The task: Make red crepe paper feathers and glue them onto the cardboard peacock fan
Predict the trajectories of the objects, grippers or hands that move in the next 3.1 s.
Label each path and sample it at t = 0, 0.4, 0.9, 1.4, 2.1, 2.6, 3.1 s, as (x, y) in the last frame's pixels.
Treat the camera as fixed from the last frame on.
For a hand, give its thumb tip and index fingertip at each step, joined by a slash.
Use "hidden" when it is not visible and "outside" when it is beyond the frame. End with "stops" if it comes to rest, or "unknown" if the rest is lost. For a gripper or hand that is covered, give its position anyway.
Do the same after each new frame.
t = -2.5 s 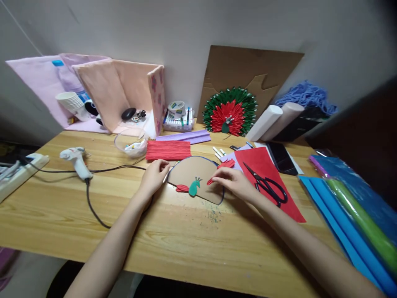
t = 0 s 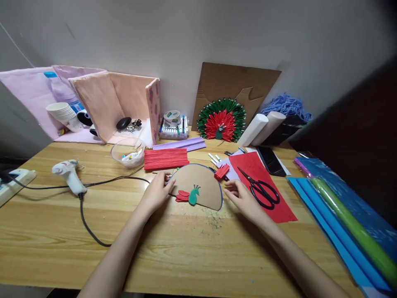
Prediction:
semicircular cardboard peacock fan: (196, 185) (193, 176) (202, 179) (205, 178) (204, 175) (202, 177) (199, 181)
red crepe paper feather: (184, 194) (178, 187) (191, 192) stops
left hand: (174, 179)/(172, 176) (170, 174)/(168, 178) (175, 176)/(174, 176) (186, 184)/(184, 189) (188, 185)/(183, 188) (187, 184)/(184, 188) (193, 189)/(188, 183)
right hand: (222, 189)/(223, 187) (225, 185)/(223, 184) (227, 181)/(222, 180) (229, 180)/(225, 179) (229, 182)/(227, 178) (227, 184)/(225, 179) (217, 190)/(212, 186)

